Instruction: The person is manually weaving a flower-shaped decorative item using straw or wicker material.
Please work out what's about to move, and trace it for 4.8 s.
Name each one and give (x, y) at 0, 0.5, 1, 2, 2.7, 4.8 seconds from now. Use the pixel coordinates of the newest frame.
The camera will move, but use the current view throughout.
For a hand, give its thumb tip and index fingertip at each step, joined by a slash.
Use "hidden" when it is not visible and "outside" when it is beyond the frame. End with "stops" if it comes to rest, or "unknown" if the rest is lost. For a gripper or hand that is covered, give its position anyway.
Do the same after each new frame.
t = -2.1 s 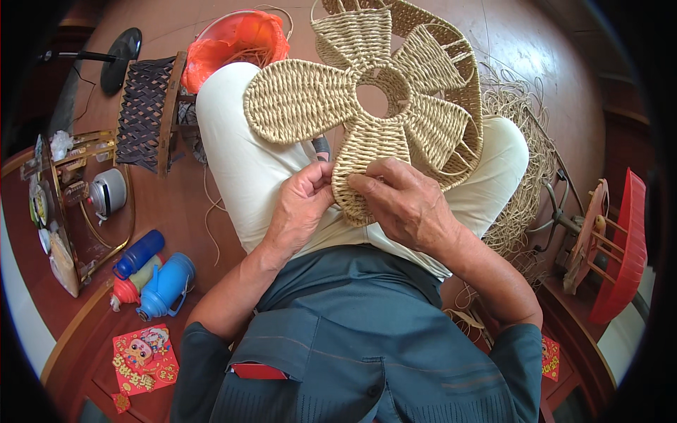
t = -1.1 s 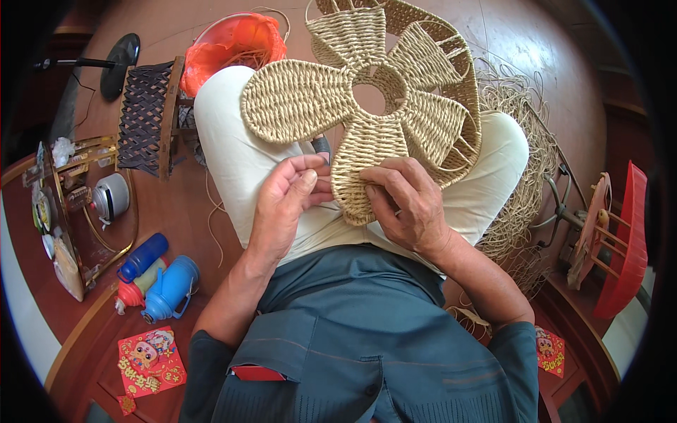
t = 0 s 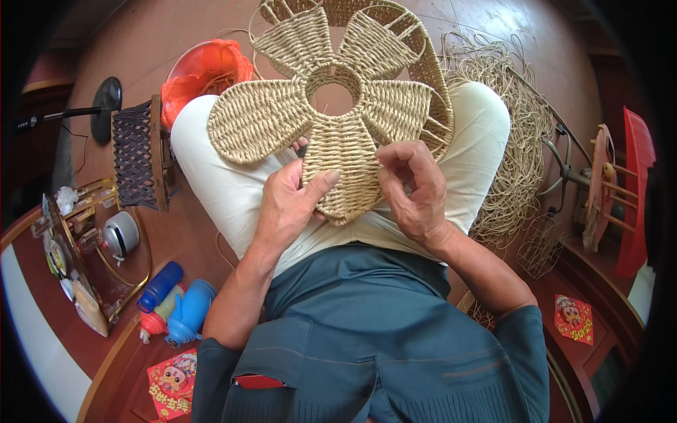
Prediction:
woven flower-shaped straw basket: (334, 95) (333, 95) (336, 96) (333, 98) (346, 59) (332, 96)
left hand: (339, 175)/(338, 173) (323, 171)/(320, 181) (317, 171)/(303, 197) (313, 174)/(306, 189) (245, 66)/(253, 86) (203, 105)/(203, 99)
right hand: (386, 173)/(382, 154) (375, 164)/(380, 125) (371, 164)/(369, 125) (390, 94)/(391, 86) (376, 135)/(399, 99) unknown

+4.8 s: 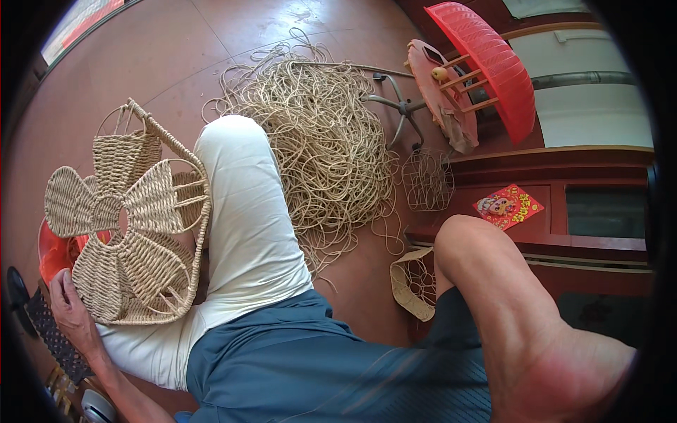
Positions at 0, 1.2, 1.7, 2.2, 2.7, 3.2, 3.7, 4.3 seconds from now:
length of straw cord: (146, 372) (146, 372) (146, 372) (147, 364) (148, 357) (148, 353) (54, 368) hidden
left hand: (63, 277)/(62, 271) (68, 327)/(65, 321) (175, 347)/(172, 344) (183, 334)/(185, 335) (181, 332)/(183, 336) (182, 337)/(180, 334) (109, 364)/(115, 360) (121, 336)/(117, 330)

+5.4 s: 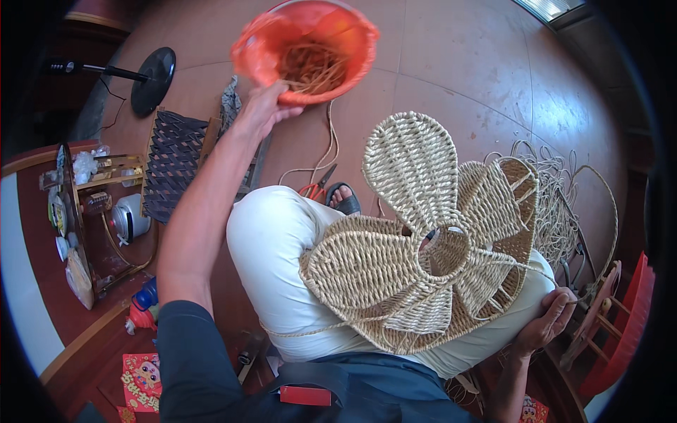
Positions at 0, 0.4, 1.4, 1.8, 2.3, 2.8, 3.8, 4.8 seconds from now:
red bucket with orange plastic liner: (308, 53) (406, 63) (416, 66) stops
length of straw cord: (518, 264) (519, 271) (523, 269) (522, 270) (527, 264) (480, 233) (341, 247) (205, 334)
length of straw cord: (332, 143) (332, 143) (336, 125) (333, 127) (290, 133) (256, 139) (218, 44) (242, 142)
left hand: (283, 85)/(291, 85) (370, 73)/(369, 75) (318, 173)/(315, 163) (318, 174)/(314, 170) (291, 133)/(289, 132) (243, 111)/(248, 111) (118, 186)/(121, 169) unknown
right hand: (567, 295)/(552, 299) (570, 298)/(552, 306) (575, 296)/(557, 305) (574, 297)/(557, 305) (573, 291)/(558, 296) (574, 287)/(556, 281) (516, 295)/(486, 302) (305, 368)/(293, 354)

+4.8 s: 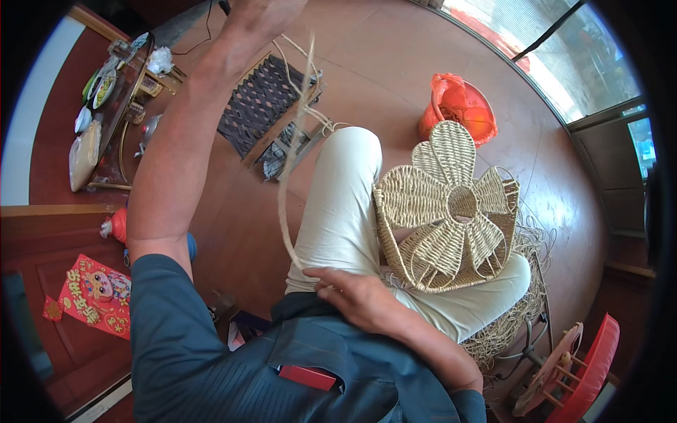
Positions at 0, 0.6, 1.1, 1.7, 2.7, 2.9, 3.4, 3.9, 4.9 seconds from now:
length of straw cord: (284, 190) (459, 217) (415, 140) (377, 182) (336, 249) (408, 266) (329, 230) (399, 269) (435, 282)
length of straw cord: (317, 114) (347, 111) stops
left hand: outside (368, 171)/(359, 178) (225, 45)/(224, 62) (336, 164)/(346, 153) (397, 289)/(405, 278) (385, 259)/(395, 251) (400, 256)/(401, 248) (401, 262)/(396, 267) (417, 277)/(427, 274)
right hand: (328, 287)/(318, 273) (529, 225)/(515, 224) (568, 275)/(565, 270) (494, 259)/(468, 267) (450, 279)/(427, 275) (440, 281)/(435, 275) (423, 288)/(434, 250) (420, 282)/(432, 243) (449, 289)/(452, 278)

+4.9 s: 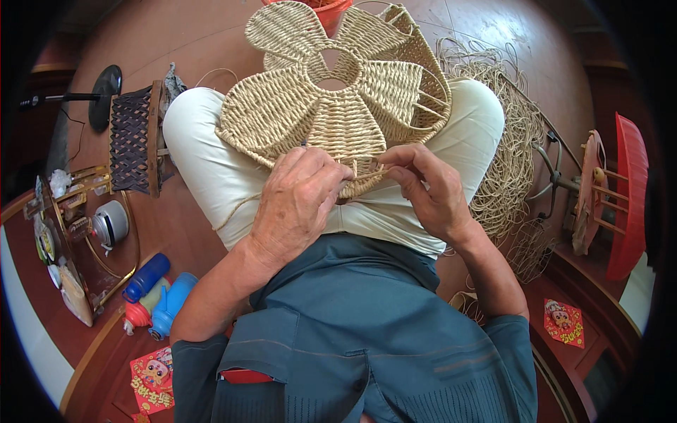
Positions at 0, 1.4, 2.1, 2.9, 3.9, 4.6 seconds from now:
woven flower-shaped straw basket: (334, 85) (347, 92) stops
length of straw cord: (365, 177) (346, 158) (314, 236) (316, 238) (315, 233) (316, 230)
left hand: (339, 185)/(346, 174) (344, 157)/(345, 146) (351, 176)/(356, 170) (350, 168)/(354, 151) (346, 167)/(355, 155) (350, 169)/(364, 147)
right hand: (391, 174)/(384, 159) (366, 224)/(369, 183) (362, 227)/(356, 181) (365, 230)/(357, 183) stops

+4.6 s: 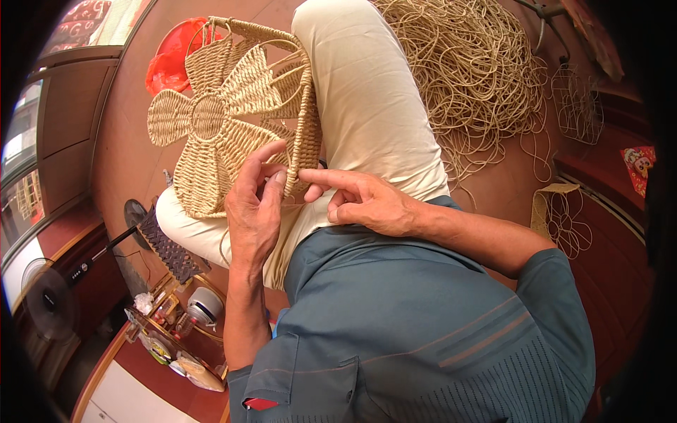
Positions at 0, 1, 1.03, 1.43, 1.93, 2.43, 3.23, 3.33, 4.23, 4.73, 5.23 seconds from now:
left hand: (280, 174)/(280, 146) (281, 175)/(262, 139) (281, 175)/(261, 139) (279, 178)/(271, 137) (281, 181)/(261, 138) (276, 176)/(271, 129) (280, 176)/(271, 131) (281, 177)/(273, 132) (280, 183)/(261, 133) (277, 187)/(260, 136) (283, 194)/(261, 140)

